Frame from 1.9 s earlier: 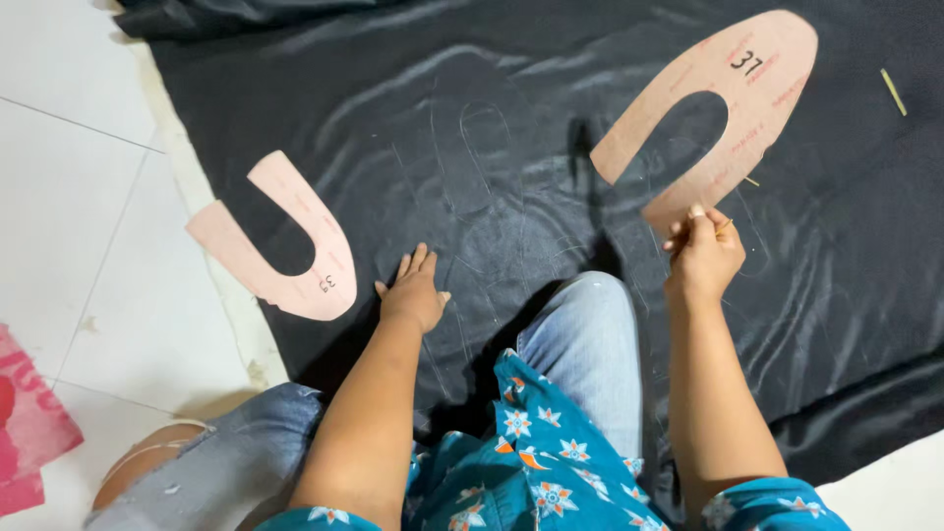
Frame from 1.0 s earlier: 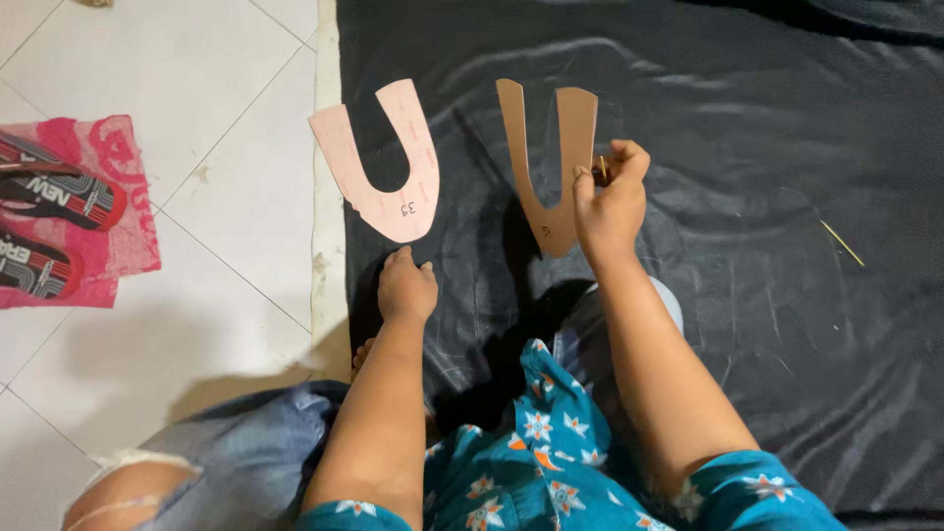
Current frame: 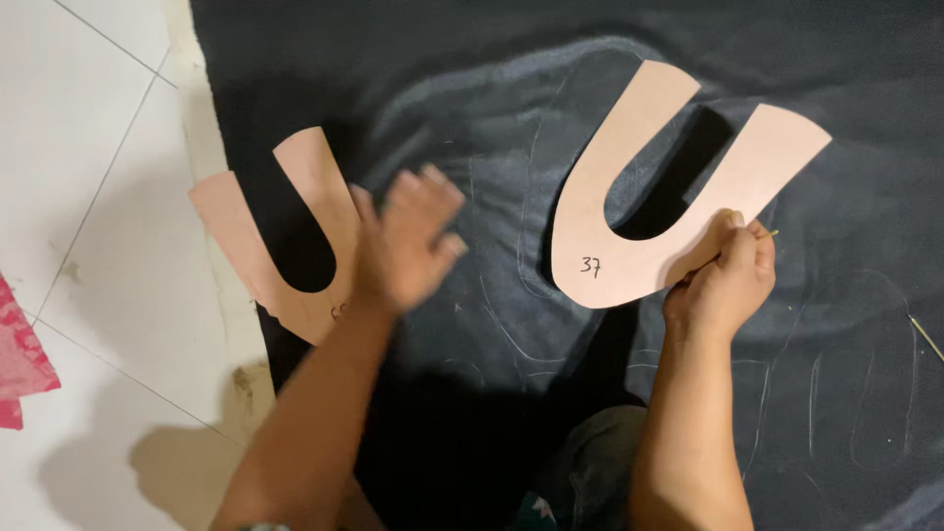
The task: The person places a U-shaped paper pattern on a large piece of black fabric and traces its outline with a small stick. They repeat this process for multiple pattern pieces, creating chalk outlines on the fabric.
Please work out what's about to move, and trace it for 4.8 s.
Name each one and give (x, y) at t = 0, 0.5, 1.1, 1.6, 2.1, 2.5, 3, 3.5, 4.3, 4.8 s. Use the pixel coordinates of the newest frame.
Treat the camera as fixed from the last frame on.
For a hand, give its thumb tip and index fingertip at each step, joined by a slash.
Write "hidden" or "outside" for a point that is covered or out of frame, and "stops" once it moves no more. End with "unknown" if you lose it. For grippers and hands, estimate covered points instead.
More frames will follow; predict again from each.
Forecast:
pink U-shaped paper pattern marked 37: (594, 258) (551, 277) (497, 299) (387, 242) (358, 175) (346, 160) (348, 162) (355, 165) (353, 169) (350, 171)
pink U-shaped paper pattern marked 39: (323, 314) (323, 314) (238, 370) (248, 382) stops
small thin yellow stick: (771, 235) (732, 248) (650, 264) (576, 271) (517, 277) (498, 283) (484, 291) (480, 296) (476, 301) (485, 294)
left hand: (459, 242)/(456, 193) (450, 305)/(451, 254) (300, 335)/(288, 295) (248, 315)/(335, 296) (326, 316)/(313, 289) (325, 305)/(311, 280) (323, 307)/(311, 280) (323, 305)/(311, 278) (325, 307)/(305, 280) (324, 311)/(301, 285)
right hand: (738, 221)/(734, 217) (697, 234)/(687, 244) (609, 244)/(599, 252) (491, 310)/(479, 292) (485, 287)/(484, 266) (479, 299)/(473, 276) (471, 306)/(464, 285) (468, 312)/(461, 289) (464, 319)/(457, 292) (473, 311)/(463, 288)

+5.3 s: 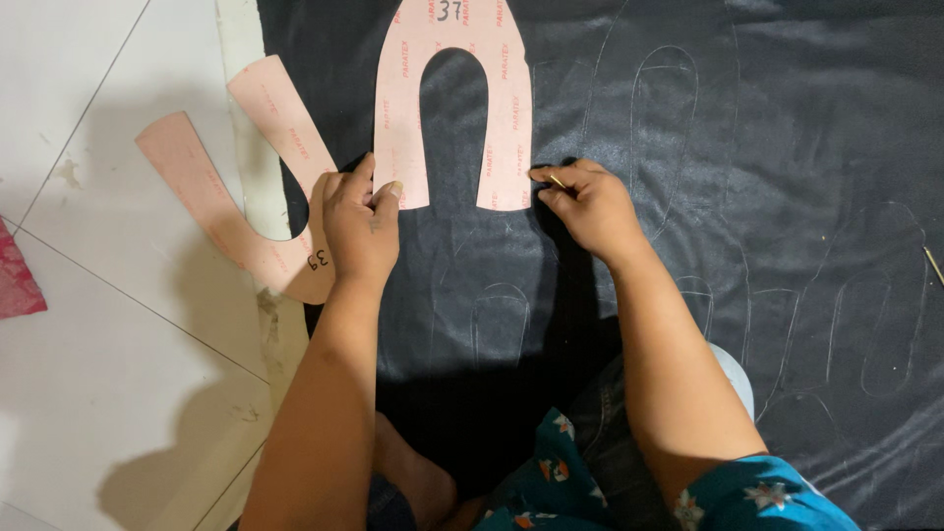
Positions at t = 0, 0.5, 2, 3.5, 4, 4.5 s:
small thin yellow stick: (558, 181) (556, 183) (577, 157) (554, 166) stops
right hand: (544, 197)/(536, 175) (541, 198)/(531, 174) (567, 170)/(564, 155) (549, 200)/(537, 146) (546, 200)/(536, 147) (541, 203)/(533, 146)

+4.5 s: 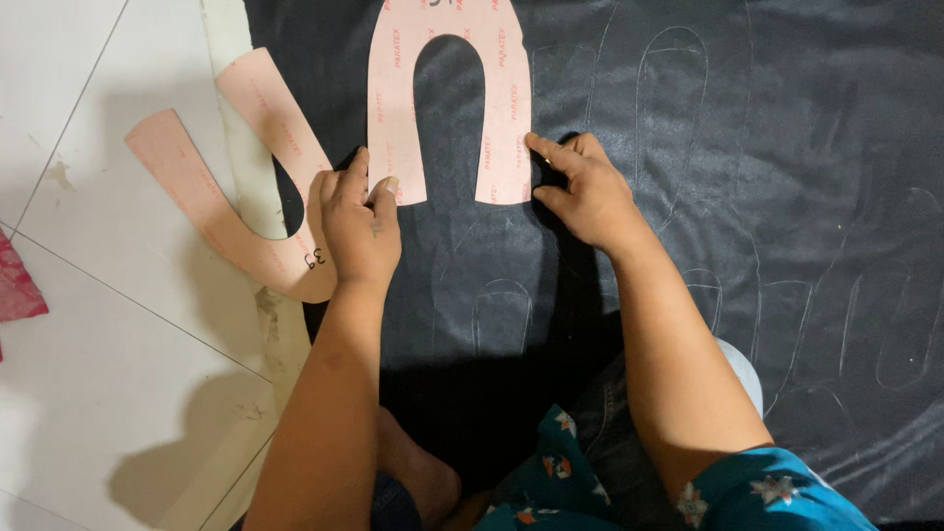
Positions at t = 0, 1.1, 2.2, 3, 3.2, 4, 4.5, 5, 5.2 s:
pink U-shaped paper pattern marked 37: (445, 18) (448, 11) (441, 10) (412, 7) (412, 10) (425, 9) outside outside (397, 3)
small thin yellow stick: (549, 158) (551, 155) hidden hidden hidden hidden hidden (337, 43) outside
left hand: (390, 182)/(364, 151) (392, 183)/(369, 150) (409, 181)/(406, 143) (470, 188)/(422, 139) (468, 186)/(442, 150) (461, 188)/(445, 141) (407, 176)/(413, 109) (440, 130)/(428, 66) (427, 141)/(452, 70)
right hand: (539, 197)/(530, 137) (530, 193)/(535, 133) (529, 192)/(530, 131) (349, 144)/(348, 142) (310, 181)/(315, 180) (340, 147)/(347, 136) (350, 97)/(356, 97) (345, 13)/(350, 20) outside

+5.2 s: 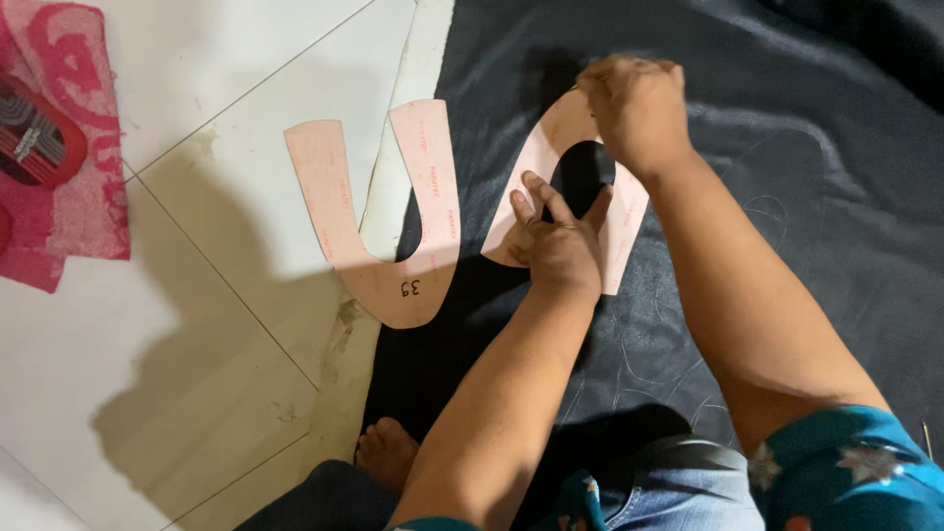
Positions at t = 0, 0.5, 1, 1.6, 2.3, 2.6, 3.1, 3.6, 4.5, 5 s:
pink U-shaped paper pattern marked 37: (581, 119) (600, 119) (603, 119) (604, 121) (607, 121) (609, 121) (612, 122) (616, 124) (618, 129) (618, 135)
small thin yellow stick: (577, 89) (602, 74) (618, 66) (634, 71) (650, 77) (673, 141) (677, 172) (677, 187) (677, 212) (648, 301)
left hand: (560, 234)/(603, 185) (566, 236)/(612, 184) (558, 249)/(613, 191) (562, 242)/(612, 185) (560, 252)/(615, 188) (546, 263)/(615, 193) (542, 255)/(618, 192) (560, 265)/(623, 193) (559, 272)/(622, 199) (556, 275)/(623, 203)
right hand: (578, 82)/(580, 83) (608, 63)/(611, 63) (624, 62)/(625, 61) (650, 61)/(649, 55) (668, 68)/(663, 66) (689, 127)/(687, 125) (693, 168)/(690, 167) (690, 192)/(690, 188) (697, 222)/(688, 215) (661, 313)/(659, 304)

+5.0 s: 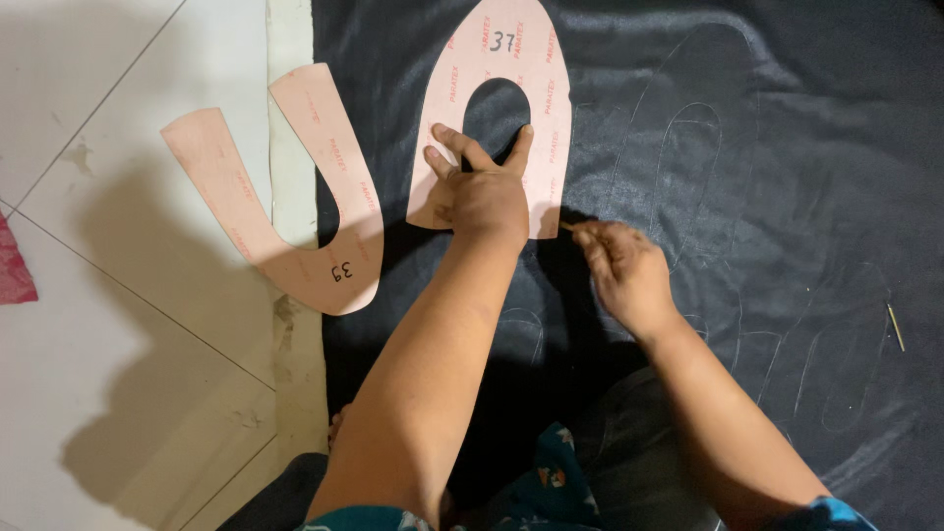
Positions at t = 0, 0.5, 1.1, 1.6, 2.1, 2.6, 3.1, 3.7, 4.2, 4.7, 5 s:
small thin yellow stick: (569, 227) (570, 239) (569, 228) (569, 244) (548, 246) (526, 245) (557, 247) (549, 248) (570, 284) (529, 199) (521, 191)
left hand: (472, 218)/(527, 128) (479, 210)/(526, 129) (463, 209)/(525, 126) (476, 213)/(526, 127) (503, 222)/(487, 125) (490, 198)/(475, 117) (462, 182)/(472, 111) (465, 185)/(461, 125) (463, 197)/(452, 129) (440, 184)/(448, 125) (436, 211)/(448, 133)
right hand: (583, 236)/(582, 228) (586, 243)/(584, 236) (590, 234)/(584, 225) (581, 254)/(580, 245) (563, 255)/(561, 247) (538, 257)/(538, 247) (564, 256)/(567, 246) (555, 260)/(556, 249) (580, 299)/(583, 287) (538, 201)/(543, 193) (525, 191)/(531, 181)

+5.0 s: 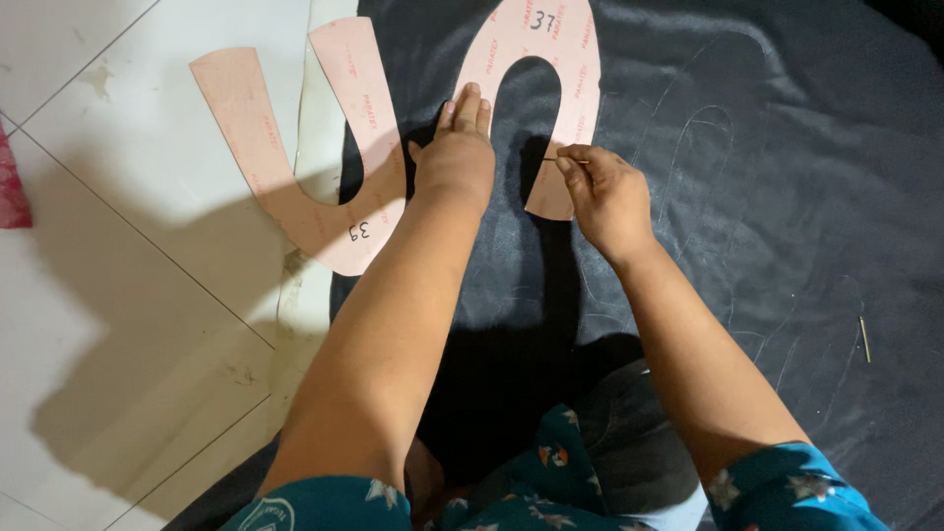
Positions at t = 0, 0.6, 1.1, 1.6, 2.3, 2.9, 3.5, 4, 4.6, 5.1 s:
small thin yellow stick: (556, 159) (546, 180) (541, 198) (537, 195) (565, 122) (570, 86) (541, 35) (562, 52) (501, 74) (494, 113)
left hand: (465, 175)/(485, 100) (467, 177)/(485, 99) (464, 161)/(485, 97) (465, 149)/(486, 99) (453, 157)/(485, 96) (458, 136)/(485, 92) (450, 153)/(482, 93) (446, 148)/(482, 95) (453, 136)/(482, 91) (444, 137)/(481, 87)
right hand: (561, 160)/(566, 152) (554, 182)/(560, 177) (550, 211)/(551, 202) (548, 195)/(553, 189) (571, 115)/(578, 114) (580, 73)/(587, 75) (548, 20)/(551, 21) (571, 33)/(578, 37) (506, 65)/(512, 58) (505, 105)/(505, 95)

